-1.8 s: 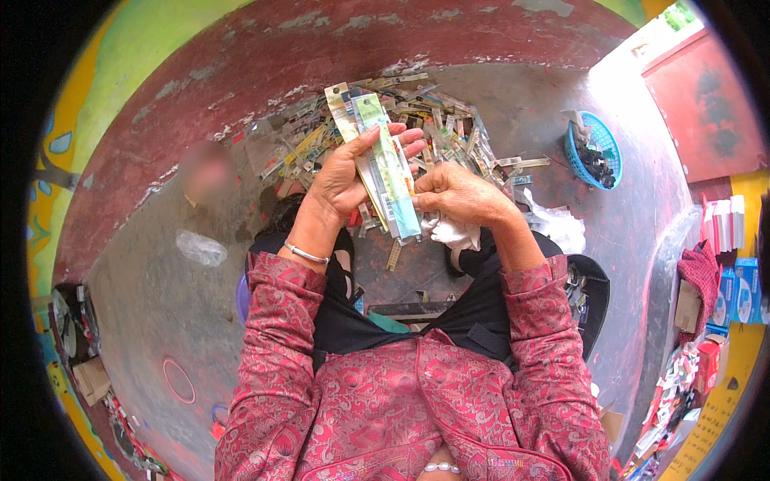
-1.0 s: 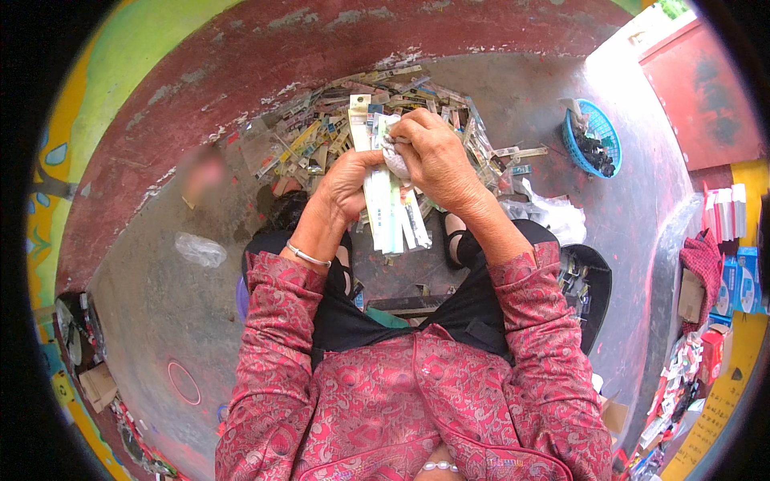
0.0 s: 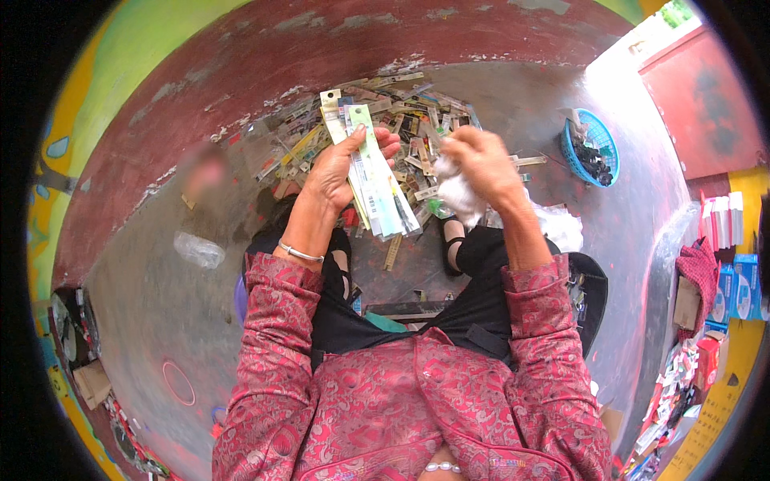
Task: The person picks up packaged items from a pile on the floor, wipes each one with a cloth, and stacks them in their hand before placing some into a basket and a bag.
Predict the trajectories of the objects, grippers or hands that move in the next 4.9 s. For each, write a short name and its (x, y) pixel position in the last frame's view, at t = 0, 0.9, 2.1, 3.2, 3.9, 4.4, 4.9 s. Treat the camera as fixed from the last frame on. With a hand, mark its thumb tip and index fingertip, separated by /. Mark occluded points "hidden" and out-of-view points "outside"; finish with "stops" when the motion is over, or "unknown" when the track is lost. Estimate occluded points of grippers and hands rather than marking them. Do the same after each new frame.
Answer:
bunch of pen refill packets: (369, 168) (383, 162) (393, 158) (407, 181) (413, 180) (410, 169) (412, 164)
white wiping cloth: (457, 192) (432, 234) (432, 234) (506, 125) (468, 180) (459, 166) (471, 160)
left hand: (363, 126)/(384, 132) (384, 140)/(398, 128) (403, 177)/(421, 162) (418, 201)/(431, 188) (424, 204)/(432, 195) (419, 188)/(431, 180) (422, 197)/(435, 185)
right hand: (446, 143)/(445, 154) (386, 196)/(381, 199) (386, 197)/(381, 192) (519, 94)/(521, 90) (443, 115)/(451, 126) (447, 118)/(444, 117) (461, 106)/(456, 111)

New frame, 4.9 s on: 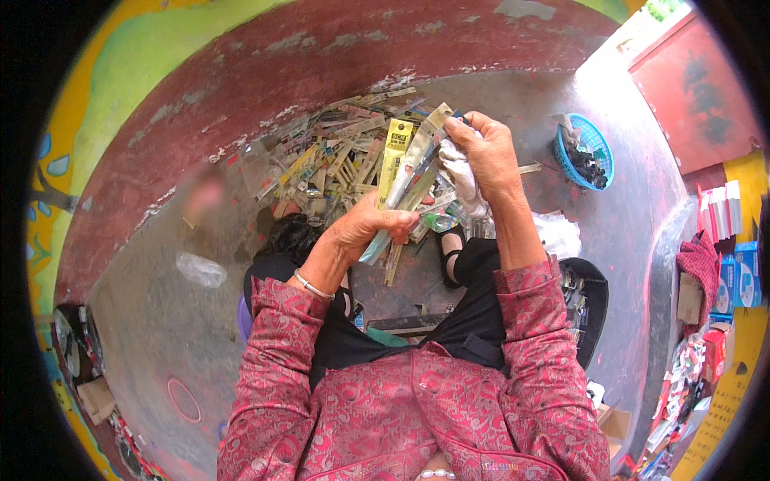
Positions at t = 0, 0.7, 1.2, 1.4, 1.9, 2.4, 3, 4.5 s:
bunch of pen refill packets: (403, 183) (398, 191) (407, 192) (405, 196) (404, 205) (406, 204) (405, 181) (397, 170)
white wiping cloth: (461, 176) (536, 164) (457, 188) (454, 190) (414, 199) (500, 158) (436, 208) (443, 202)
left hand: (414, 215)/(427, 202) (406, 205)/(417, 202) (405, 182)/(430, 187) (417, 207)/(426, 193) (419, 216)/(430, 203) (411, 221)/(421, 212) (408, 208)/(410, 194) (416, 195)/(415, 190)
right hand: (448, 123)/(444, 128) (536, 105)/(529, 111) (437, 146)/(439, 151) (433, 147)/(436, 149) (400, 154)/(409, 145) (512, 103)/(504, 120) (405, 154)/(429, 165) (418, 162)/(418, 171)

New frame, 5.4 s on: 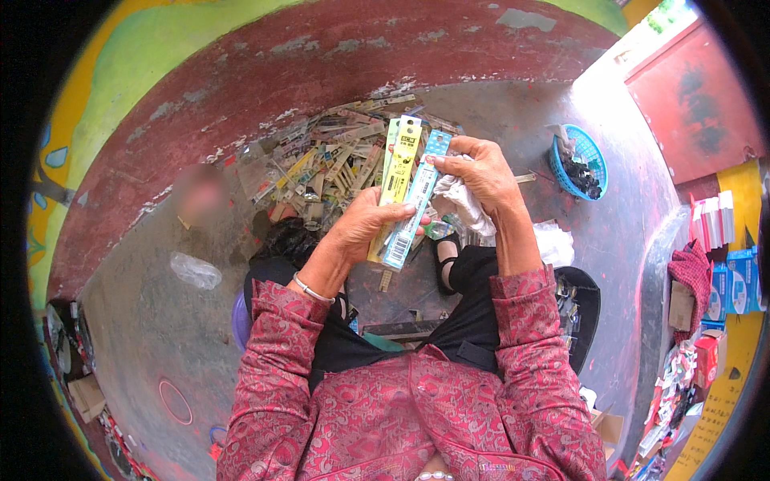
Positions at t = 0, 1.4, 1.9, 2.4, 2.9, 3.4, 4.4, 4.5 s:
bunch of pen refill packets: (402, 192) (385, 187) (392, 188) (394, 190) (391, 193) (354, 173) (403, 189) (403, 190)
white wiping cloth: (462, 203) (462, 205) (443, 211) (444, 202) (473, 141) (382, 237) (447, 211) (447, 211)
left hand: (415, 204)/(422, 195) (401, 192)/(406, 187) (409, 199)/(409, 186) (409, 199)/(412, 187) (404, 205)/(410, 195) (370, 165)/(380, 158) (417, 213)/(421, 191) (416, 212)/(418, 190)
right hand: (437, 160)/(432, 156) (433, 163)/(434, 166) (415, 160)/(412, 167) (437, 143)/(441, 152) (483, 105)/(484, 111) (382, 206)/(389, 200) (419, 167)/(416, 173) (420, 165)/(417, 169)

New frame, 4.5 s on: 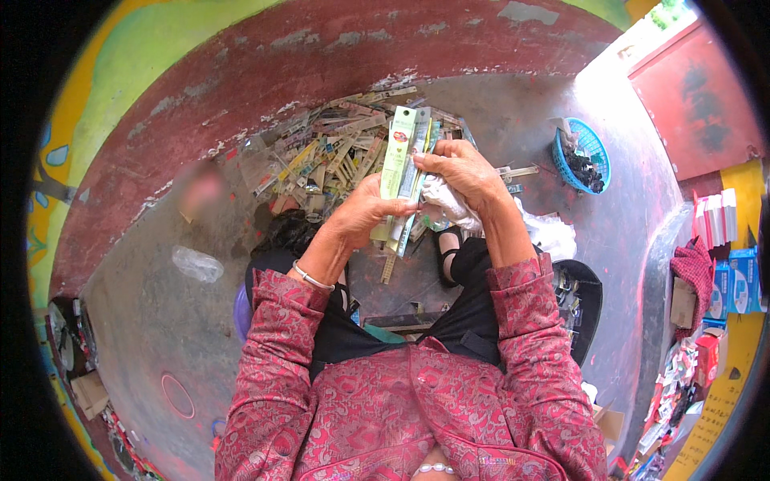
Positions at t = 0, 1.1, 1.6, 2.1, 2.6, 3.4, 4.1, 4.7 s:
bunch of pen refill packets: (403, 180) (416, 197) (412, 209) (423, 162) (381, 137) (348, 152) (403, 194) (407, 195)
white wiping cloth: (448, 202) (457, 200) (460, 201) (484, 175) (433, 145) (427, 199) (489, 132) (456, 200)
left hand: (416, 203)/(418, 181) (425, 231)/(434, 196) (426, 221)/(442, 223) (353, 140)/(414, 165) (357, 138)/(427, 145) (365, 142)/(376, 143) (418, 201)/(418, 203) (415, 209)/(421, 196)
right hand: (420, 156)/(417, 160) (415, 153)/(415, 155) (410, 170)/(408, 164) (469, 111)/(461, 122) (406, 178)/(396, 162) (395, 215)/(364, 195) (495, 101)/(498, 99) (421, 161)/(422, 169)

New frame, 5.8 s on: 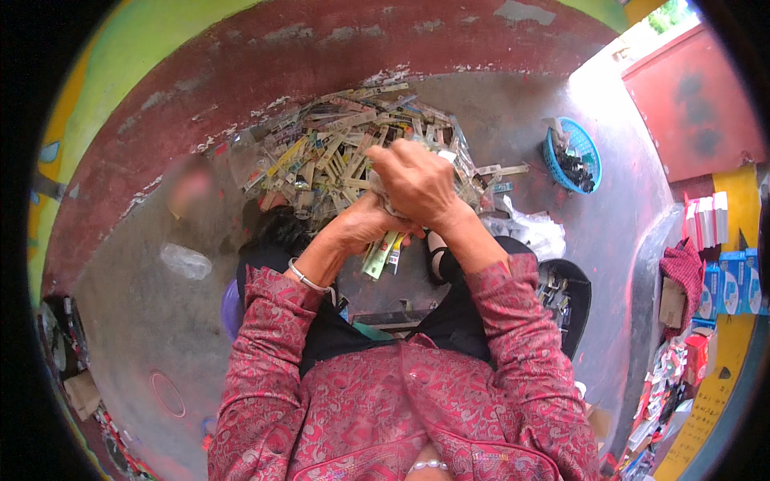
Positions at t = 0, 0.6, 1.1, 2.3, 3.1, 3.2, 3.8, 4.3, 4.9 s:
bunch of pen refill packets: (392, 228) (397, 198) (398, 190) (399, 169) (418, 196) (403, 191) (405, 171) (393, 174) (413, 173)
white wiping cloth: (383, 186) (486, 168) (475, 182) (428, 204) (450, 126) (490, 126) (436, 183) (483, 117) (440, 193)
left hand: (414, 224)/(417, 211) (409, 221)/(409, 205) (408, 212)/(407, 194) (408, 200)/(399, 181) (417, 224)/(422, 206) (413, 207)/(418, 189) (424, 200)/(424, 192) (413, 205)/(405, 197) (425, 211)/(429, 194)
right hand: (398, 155)/(395, 139) (477, 118)/(471, 125) (456, 128)/(449, 127) (402, 158)/(414, 150) (464, 104)/(463, 98) (503, 95)/(500, 100) (414, 140)/(414, 141) (499, 84)/(494, 86) (408, 140)/(411, 149)

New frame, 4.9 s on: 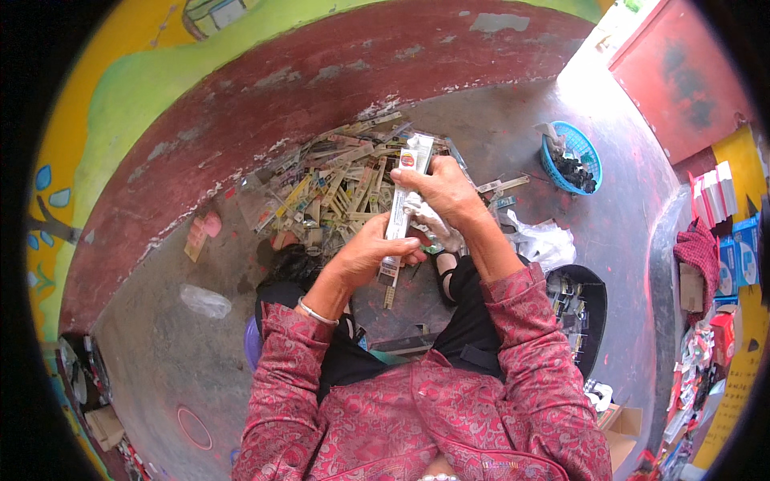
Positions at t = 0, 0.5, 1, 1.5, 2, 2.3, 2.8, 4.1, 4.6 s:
bunch of pen refill packets: (404, 204) (408, 239) (390, 225) (397, 224) (384, 230) (397, 224) (386, 239) (407, 203) (408, 202)
white wiping cloth: (432, 220) (406, 180) (420, 167) (396, 169) (376, 179) (390, 189) (389, 181) (412, 185) (444, 167)
left hand: (418, 240)/(423, 222) (424, 257)/(430, 243) (398, 226)/(408, 221) (408, 225)/(419, 220) (398, 226)/(406, 216) (414, 245)/(416, 238) (407, 236)/(411, 231) (414, 243)/(421, 234) (408, 228)/(424, 221)
right hand: (394, 174)/(401, 181) (407, 149)/(409, 140) (448, 123)/(431, 121) (411, 165)/(401, 141) (393, 213)/(386, 169) (395, 201)/(396, 187) (398, 203)/(395, 189) (396, 179)/(397, 162) (444, 134)/(437, 140)

